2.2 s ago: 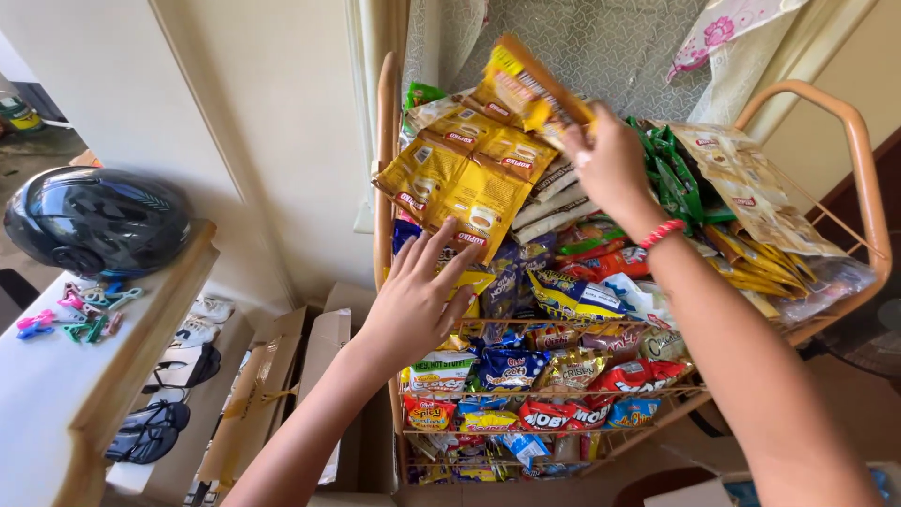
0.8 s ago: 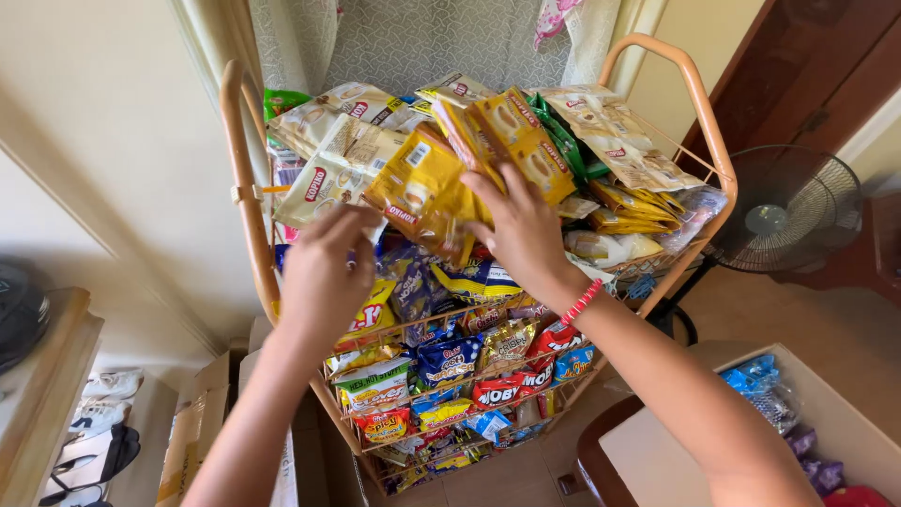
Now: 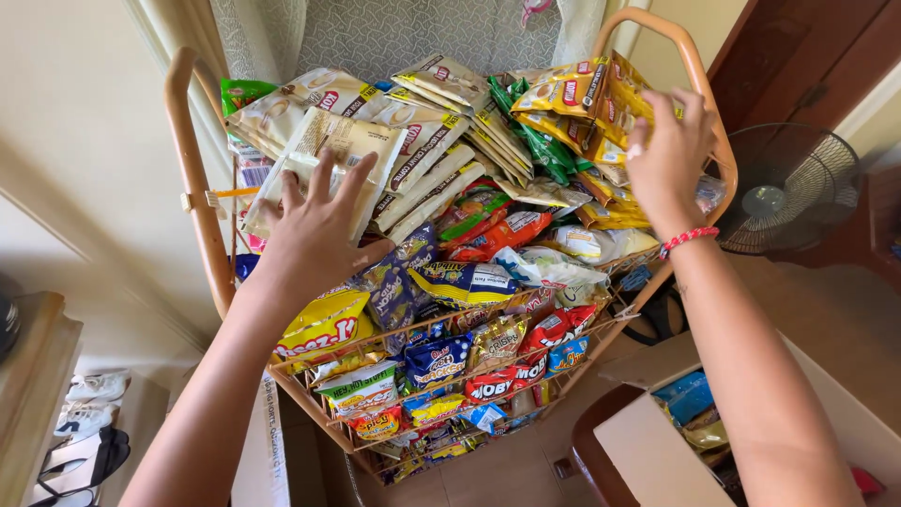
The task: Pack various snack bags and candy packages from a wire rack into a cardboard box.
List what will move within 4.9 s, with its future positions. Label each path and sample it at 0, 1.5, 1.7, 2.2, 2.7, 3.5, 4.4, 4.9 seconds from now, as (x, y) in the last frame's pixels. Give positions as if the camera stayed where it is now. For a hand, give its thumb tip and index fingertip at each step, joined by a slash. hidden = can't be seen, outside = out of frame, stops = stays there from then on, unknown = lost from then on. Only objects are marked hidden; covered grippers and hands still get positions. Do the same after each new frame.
cream Kopiko twin sachet: (327, 172) (613, 16) (595, 88) (600, 92) (577, 104) stops
stack of cream Kopiko sachets: (394, 148) (658, 118) (667, 126) (650, 128) stops
orange O-Puff bag: hidden (330, 196) (330, 196) (330, 196) (337, 194) (283, 145) (197, 268) (223, 286)
orange O-Puff bag: hidden (396, 208) (396, 208) (396, 208) (396, 208) (396, 208) (382, 200) (409, 121)
left hand: (389, 245)/(372, 156) (577, 90)/(668, 41) (581, 142)/(624, 83) (551, 161)/(574, 88) (316, 217)/(307, 178) (244, 256)/(211, 193) (200, 294)/(169, 261) (231, 318)/(220, 289)
right hand: (632, 130)/(635, 105) (658, 134)/(635, 102) (664, 162)/(637, 116) (618, 184)/(597, 139) (433, 216)/(411, 195) (349, 111)/(356, 112) (420, 187)/(414, 177) (449, 52)/(457, 52)

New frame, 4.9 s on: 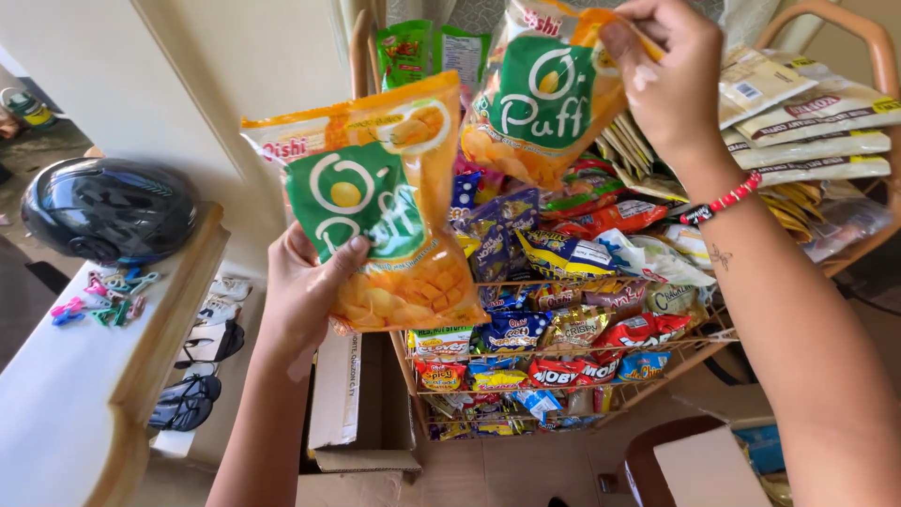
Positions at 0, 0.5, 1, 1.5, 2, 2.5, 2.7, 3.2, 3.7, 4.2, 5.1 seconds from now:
orange O-Puff bag: (369, 208) (708, 345) (775, 486) outside outside (827, 483) (829, 488) (815, 492) outside outside outside
orange O-Puff bag: (549, 92) (726, 187) outside outside outside outside outside outside outside outside outside
left hand: (364, 239)/(358, 215) (632, 343)/(643, 310) (753, 458)/(757, 478) outside outside (826, 500)/(803, 472) outside/(807, 479) outside/(789, 483) outside outside outside
right hand: (606, 27)/(613, 28) (807, 205)/(805, 190) outside outside outside outside outside outside outside outside outside

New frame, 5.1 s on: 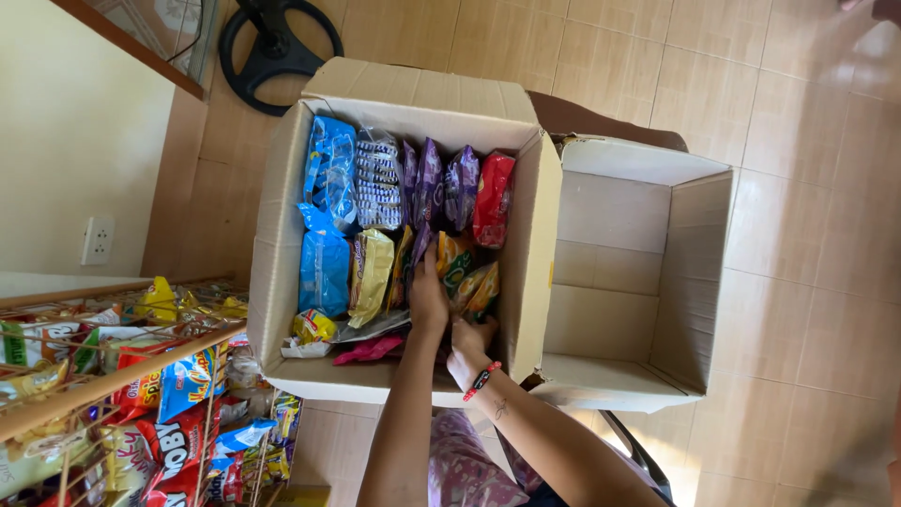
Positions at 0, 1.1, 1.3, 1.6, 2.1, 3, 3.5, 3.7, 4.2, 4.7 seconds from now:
orange O-Puff bag: (477, 289) (479, 262) (478, 271) (476, 258) (475, 255) hidden hidden hidden hidden hidden
left hand: (431, 280)/(433, 242) (440, 308)/(443, 291) (442, 326)/(442, 318) (440, 347)/(435, 327) (432, 332)/(434, 321) outside unknown
right hand: (453, 304)/(484, 309) (486, 268)/(492, 264) (488, 267)/(474, 262) (490, 265)/(460, 256) (488, 277)/(465, 285) outside unknown

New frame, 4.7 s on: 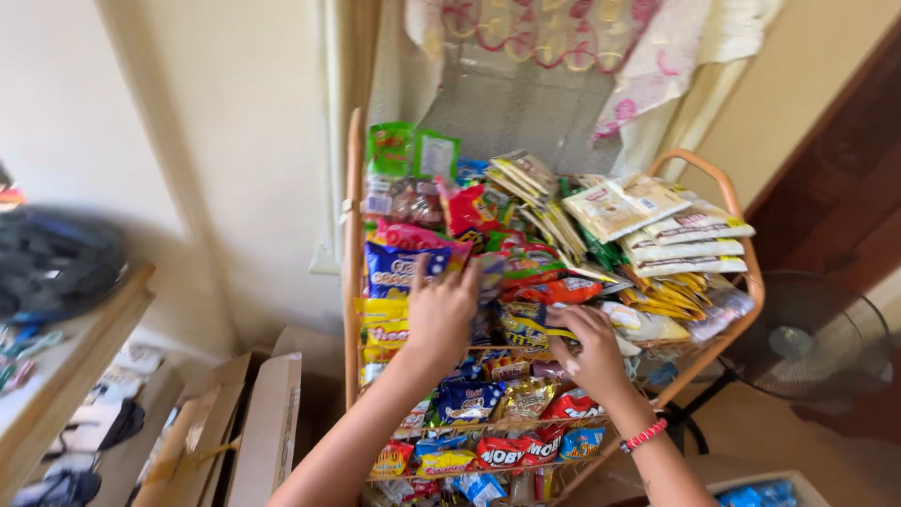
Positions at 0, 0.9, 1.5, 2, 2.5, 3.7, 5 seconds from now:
purple snack multipack: (486, 279) (421, 387) (353, 397) (389, 365) (503, 268) (463, 232) (463, 232)
pink Potchi candy bag: (415, 238) (415, 238) (411, 236) (523, 186) (652, 237) (452, 314) (468, 326)
blue Doowee Donut bag: (472, 172) (472, 172) (472, 172) (472, 172) (472, 172) (472, 172) (421, 177)
green-topped clear candy bag: (389, 166) (389, 166) (389, 166) (389, 166) (389, 166) (391, 174) (437, 213)
green-topped clear candy bag: (434, 172) (434, 172) (434, 172) (434, 172) (434, 172) (427, 201) (465, 226)
left hand: (458, 302)/(471, 259) (434, 407)/(405, 366) (355, 407)/(335, 389) (396, 386)/(368, 362) (508, 293)/(494, 262) (443, 310)/(430, 288) (460, 322)/(444, 293)
right hand: (549, 338)/(549, 324) (485, 375)/(474, 365) (415, 257)/(427, 229) (539, 187)/(552, 177) (681, 231)/(696, 216) (399, 212)/(407, 136) (431, 201)/(441, 176)

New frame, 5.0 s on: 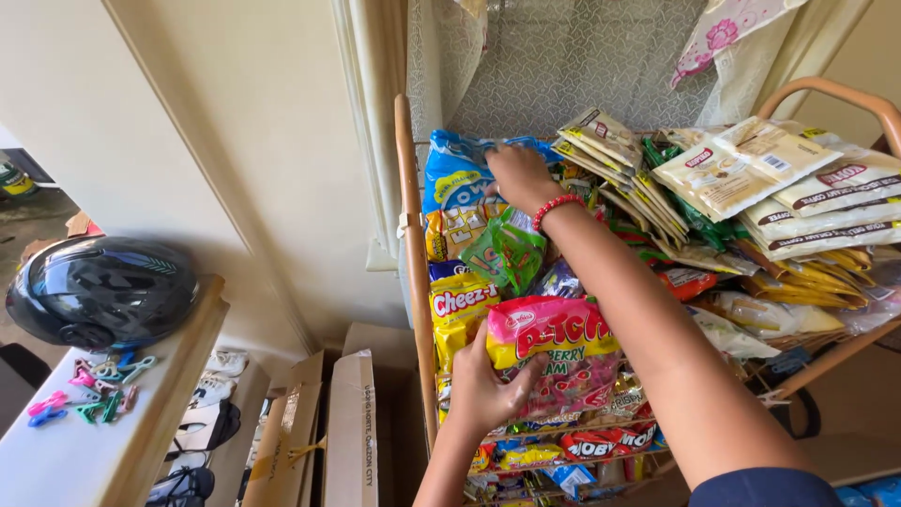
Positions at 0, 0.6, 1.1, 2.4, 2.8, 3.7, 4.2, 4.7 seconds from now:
pink Potchi candy bag: (552, 355) (557, 352) (556, 362) outside outside outside stops
blue Doowee Donut bag: (472, 169) (508, 105) (634, 211) outside outside outside outside outside
left hand: (544, 357)/(520, 320) (542, 351)/(517, 315) (541, 353)/(520, 326) outside outside outside outside outside
right hand: (486, 194)/(494, 164) (575, 62)/(572, 55) (753, 107)/(745, 100) outside outside outside outside outside

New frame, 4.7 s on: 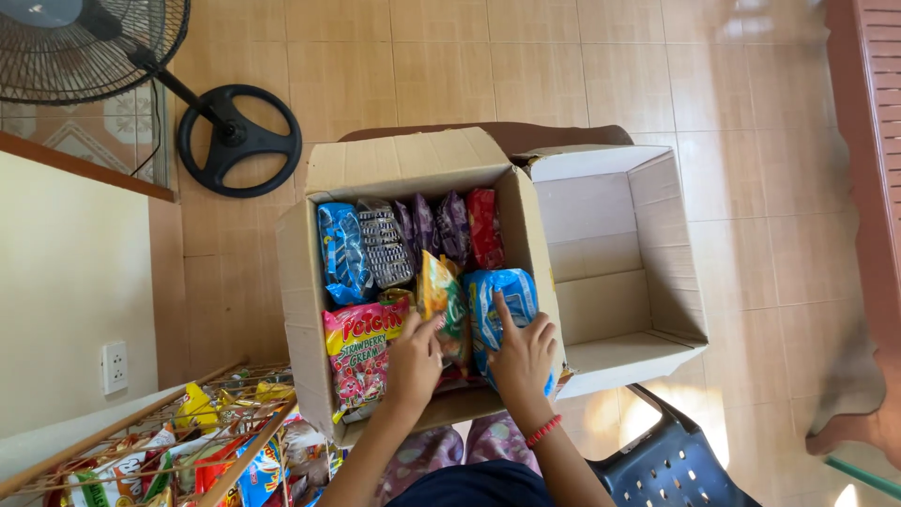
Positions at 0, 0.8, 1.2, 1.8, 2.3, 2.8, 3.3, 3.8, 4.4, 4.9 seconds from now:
orange O-Puff bag: (441, 299) (438, 293) (438, 293) (438, 293) (441, 316) (432, 321) (464, 329) (505, 387) (455, 380) (447, 352)
blue Doowee Donut bag: (503, 317) (503, 303) (521, 318) (514, 325) (515, 336) (504, 344) (501, 401) stops
left hand: (431, 336)/(437, 315) (463, 317)/(456, 289) (462, 304)/(455, 272) (459, 344)/(467, 307) (403, 312)/(375, 280) (385, 320)/(380, 304) (448, 363)/(447, 337) (451, 392)/(447, 384) (435, 394)/(429, 392) (435, 406)/(437, 399)
right hand: (496, 349)/(499, 292) (473, 348)/(491, 298) (480, 350)/(489, 291) (467, 333)/(483, 285) (498, 376)/(485, 317) (489, 359)/(481, 316) (454, 320)/(484, 280) (514, 383)/(526, 347) (460, 377)/(465, 342) (449, 366)/(456, 330)

